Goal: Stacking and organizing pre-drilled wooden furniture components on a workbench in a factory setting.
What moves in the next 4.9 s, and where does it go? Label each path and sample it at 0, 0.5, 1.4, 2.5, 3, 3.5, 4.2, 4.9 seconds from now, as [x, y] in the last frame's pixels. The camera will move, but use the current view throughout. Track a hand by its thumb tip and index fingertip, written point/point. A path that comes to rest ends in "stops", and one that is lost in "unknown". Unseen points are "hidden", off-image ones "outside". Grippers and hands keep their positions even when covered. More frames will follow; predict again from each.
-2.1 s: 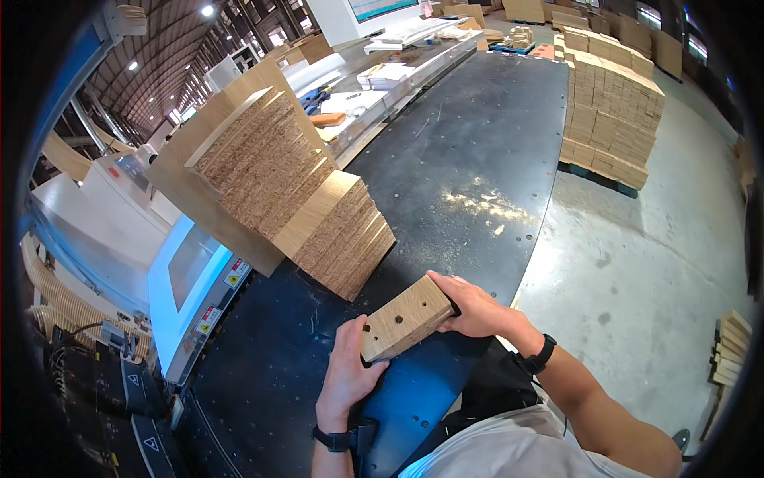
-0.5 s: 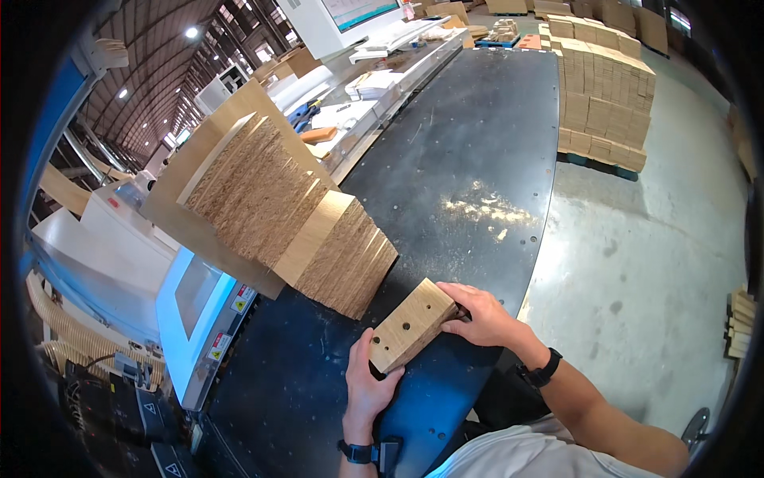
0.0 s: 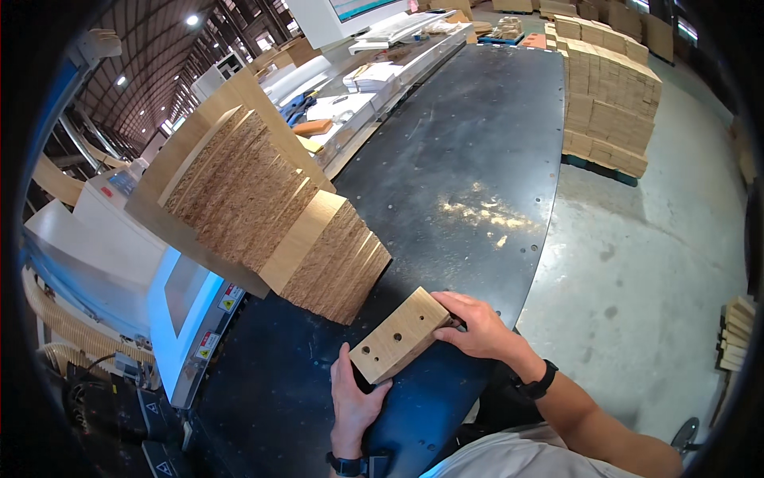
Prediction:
left hand: [389, 385]/[343, 345] [391, 384]/[345, 346] [396, 376]/[356, 343] [391, 382]/[360, 351] stops

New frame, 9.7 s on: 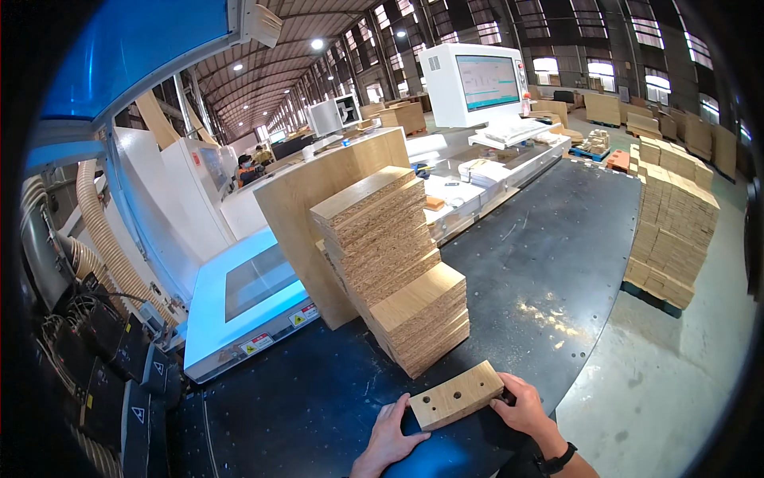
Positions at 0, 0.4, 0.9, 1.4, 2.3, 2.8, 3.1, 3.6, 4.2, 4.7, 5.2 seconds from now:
small stack of drilled wooden boards: [456, 396] [457, 396] [465, 382] [464, 370] stops
left hand: [430, 433]/[405, 395] [431, 434]/[406, 395] [439, 421]/[416, 385] [441, 412]/[420, 377] stops
right hand: [490, 405]/[495, 377] [494, 402]/[499, 373] [511, 393]/[506, 392] [483, 394]/[478, 387] stops

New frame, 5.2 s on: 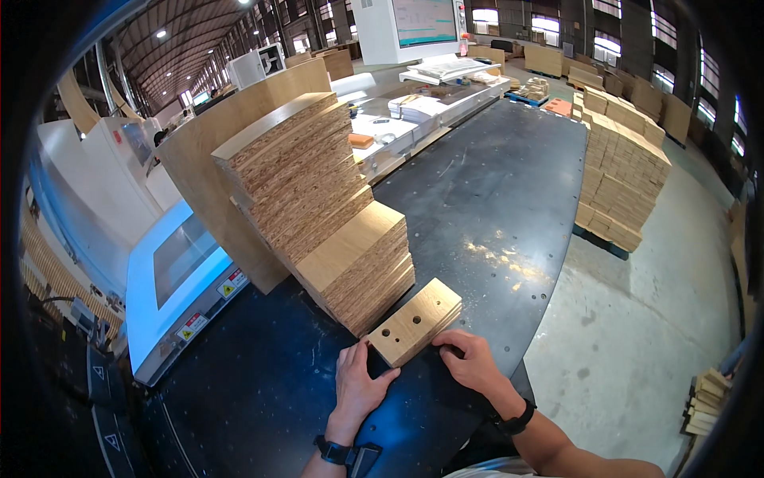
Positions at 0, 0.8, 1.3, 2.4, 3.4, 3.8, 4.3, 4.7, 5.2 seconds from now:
right hand: [444, 349]/[436, 341] [444, 349]/[436, 340] [444, 348]/[437, 341] [437, 351]/[431, 343] [466, 331]/[469, 306] [460, 336]/[465, 304] stops

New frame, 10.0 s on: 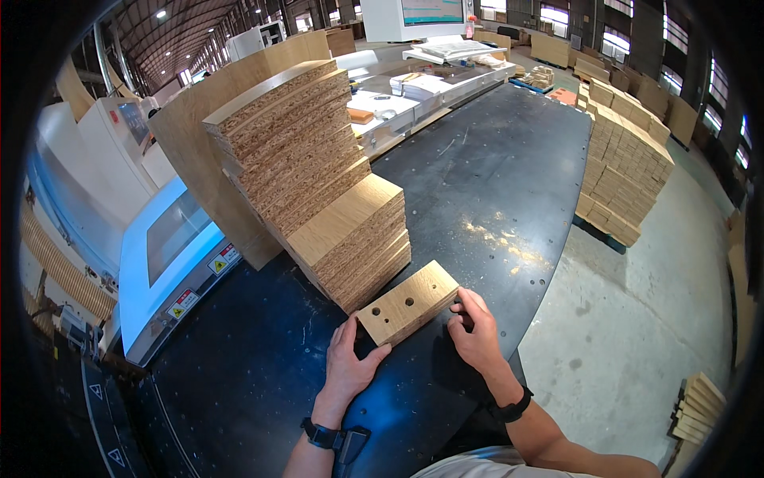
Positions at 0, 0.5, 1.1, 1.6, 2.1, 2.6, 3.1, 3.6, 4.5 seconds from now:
right hand: [454, 319]/[456, 286] [454, 319]/[456, 285] [454, 318]/[457, 285] [453, 318]/[456, 286] [455, 301]/[451, 286] [454, 300]/[451, 288] [460, 296]/[457, 286] [463, 294]/[460, 291] [464, 292]/[461, 289]

